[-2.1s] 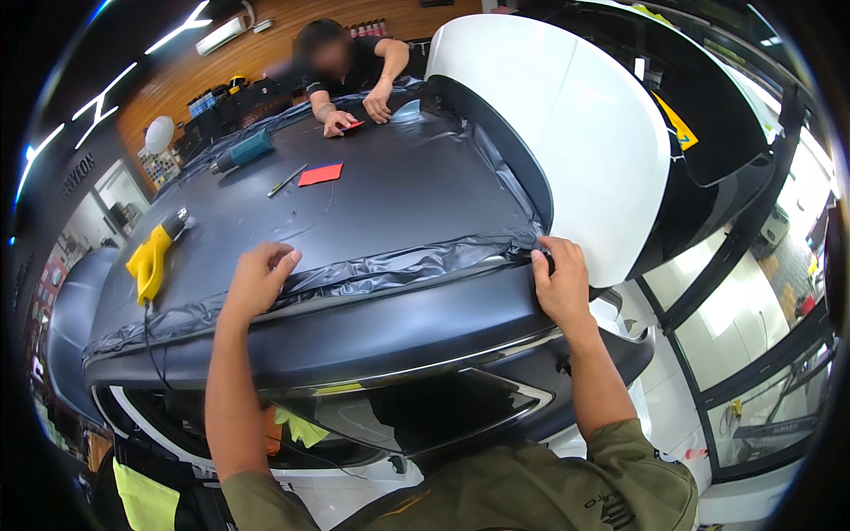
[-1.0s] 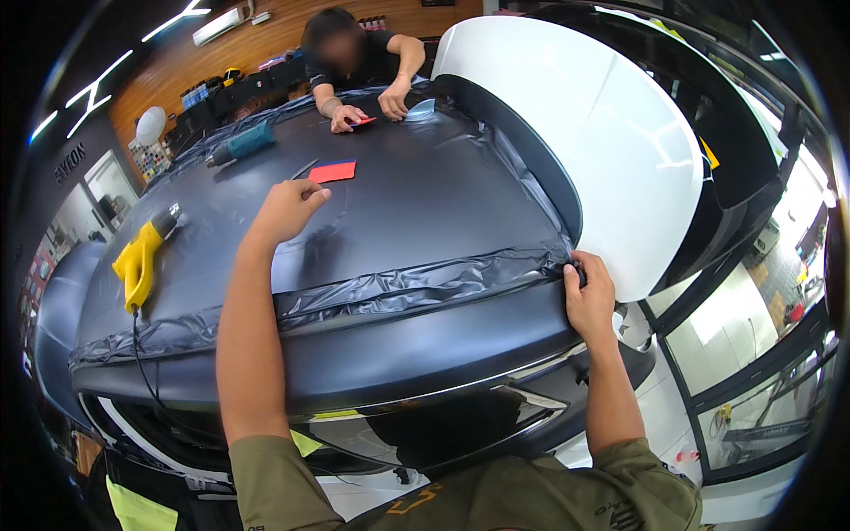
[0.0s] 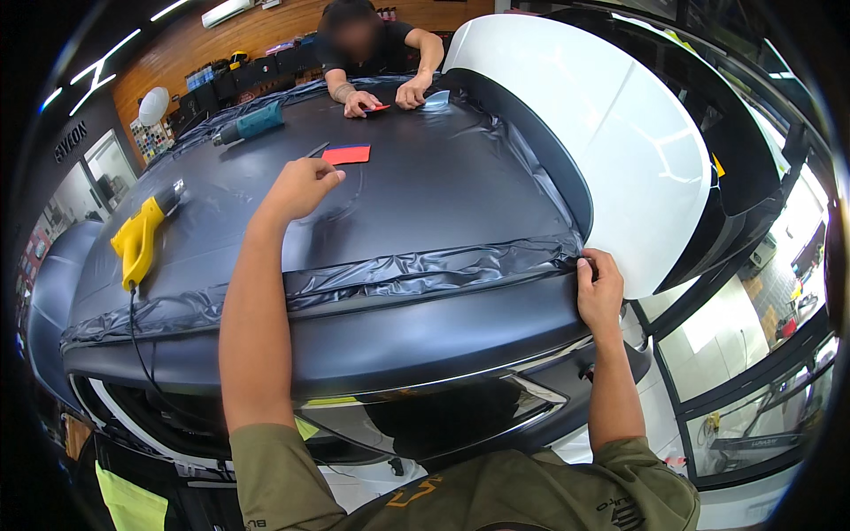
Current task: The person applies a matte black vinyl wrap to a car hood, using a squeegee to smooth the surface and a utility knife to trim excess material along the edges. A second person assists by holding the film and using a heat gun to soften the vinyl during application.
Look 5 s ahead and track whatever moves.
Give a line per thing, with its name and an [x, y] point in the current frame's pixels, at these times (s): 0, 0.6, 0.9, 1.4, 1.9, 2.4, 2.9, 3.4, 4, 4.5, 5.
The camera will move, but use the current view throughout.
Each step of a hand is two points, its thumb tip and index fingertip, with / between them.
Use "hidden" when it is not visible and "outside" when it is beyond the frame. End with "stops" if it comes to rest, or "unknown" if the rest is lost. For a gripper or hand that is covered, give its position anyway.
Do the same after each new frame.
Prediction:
matte black vinyl wrap film: [388, 206] [404, 196] [408, 197] [409, 195] [407, 197] [429, 191] [441, 187] [449, 188] [430, 197] [416, 196] [408, 194]
left hand: [340, 175]/[329, 177] [337, 174]/[328, 177] [334, 170]/[326, 174] [486, 256]/[479, 225] [530, 269]/[523, 248] [522, 247]/[505, 243] [539, 234]/[534, 227] [552, 225]/[556, 212] [550, 209]/[553, 192] [568, 220]/[576, 205] [571, 222]/[581, 205]
right hand: [584, 261]/[586, 253] [580, 248]/[586, 240] [579, 237]/[583, 227] [588, 215]/[600, 229] [577, 239]/[585, 259] [569, 191]/[576, 204] [575, 202]/[576, 217] [590, 196]/[585, 211] [568, 174]/[529, 175] [520, 129]/[500, 126] [514, 178]/[499, 176]

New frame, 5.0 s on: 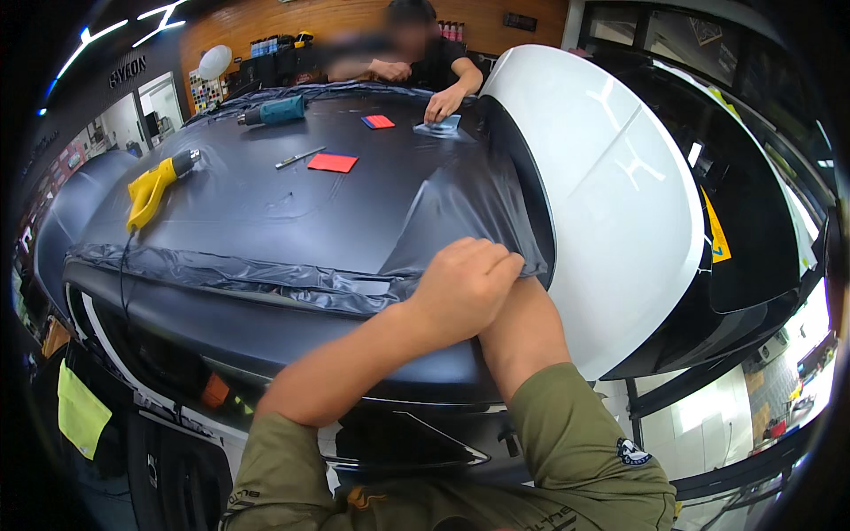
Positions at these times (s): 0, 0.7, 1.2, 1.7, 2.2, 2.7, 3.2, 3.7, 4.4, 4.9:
matte black vinyl wrap film: [361, 212] [368, 213] [374, 211] [352, 215] [355, 224] [408, 215] [397, 218] [355, 217] [380, 208] [385, 208]
left hand: [504, 277]/[517, 260] [502, 295]/[520, 274] [502, 309]/[521, 288] [500, 306]/[515, 282] [506, 293]/[515, 276] [510, 307]/[521, 293] [515, 317]/[529, 297] [288, 182]/[287, 170] [136, 213]/[135, 218] [135, 205]/[137, 212]
right hand: [490, 219]/[478, 213] [495, 225]/[486, 218] [499, 248]/[493, 239] [488, 232]/[486, 223] [532, 267]/[539, 222] [544, 297]/[541, 290] [550, 310]/[539, 295] [555, 325]/[546, 306] [554, 320]/[554, 307] [548, 328]/[551, 319]

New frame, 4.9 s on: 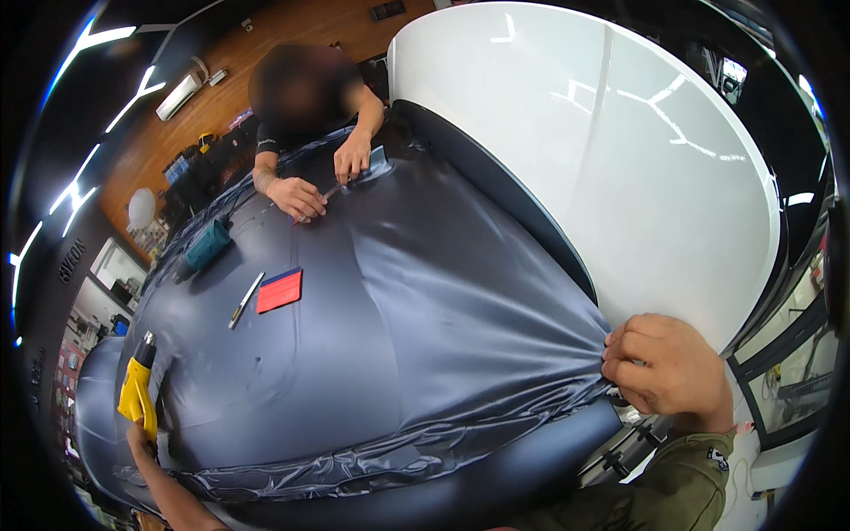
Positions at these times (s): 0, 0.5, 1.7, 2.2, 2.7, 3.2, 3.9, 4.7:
matte black vinyl wrap film: [359, 345] [370, 344] [361, 361] [388, 368] [378, 362] [383, 375] [359, 402] [319, 370]
left hand: [141, 412]/[146, 415] [217, 368]/[194, 332] [597, 369]/[594, 354] [522, 403]/[530, 375] [521, 426]/[521, 392] [344, 450]/[317, 434] [317, 438]/[294, 426] [339, 467]/[314, 455]
right hand: [619, 379]/[619, 372] [622, 382]/[624, 374] [622, 356]/[596, 333] [586, 354]/[577, 352] [598, 363]/[588, 354] [600, 360]/[594, 355] [600, 323]/[581, 317] [607, 367]/[594, 353]

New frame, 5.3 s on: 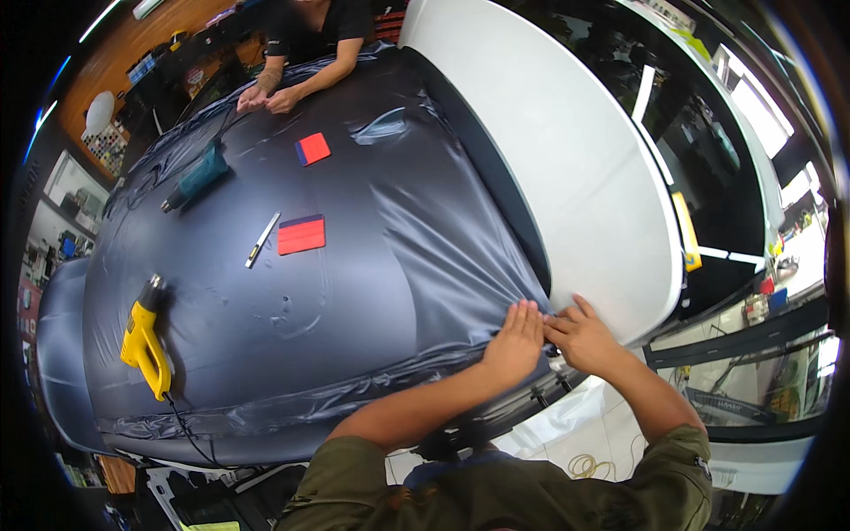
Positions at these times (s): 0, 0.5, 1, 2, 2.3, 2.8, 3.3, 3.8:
red squeegee with blue edge: [301, 235] [301, 235] [301, 235] [301, 235] [301, 235] [337, 181] [418, 137] [426, 140]
left hand: [536, 343]/[536, 312] [548, 361]/[557, 333] [548, 355]/[548, 323] [544, 359]/[550, 326] [550, 358]/[558, 329] [539, 357]/[550, 330] stops
right hand: [560, 345]/[547, 327] [322, 209]/[318, 199] [496, 222]/[494, 208] [473, 186]/[477, 180] [352, 188]/[355, 175] [356, 180]/[348, 181] [426, 149]/[413, 140] [438, 149]/[424, 143]

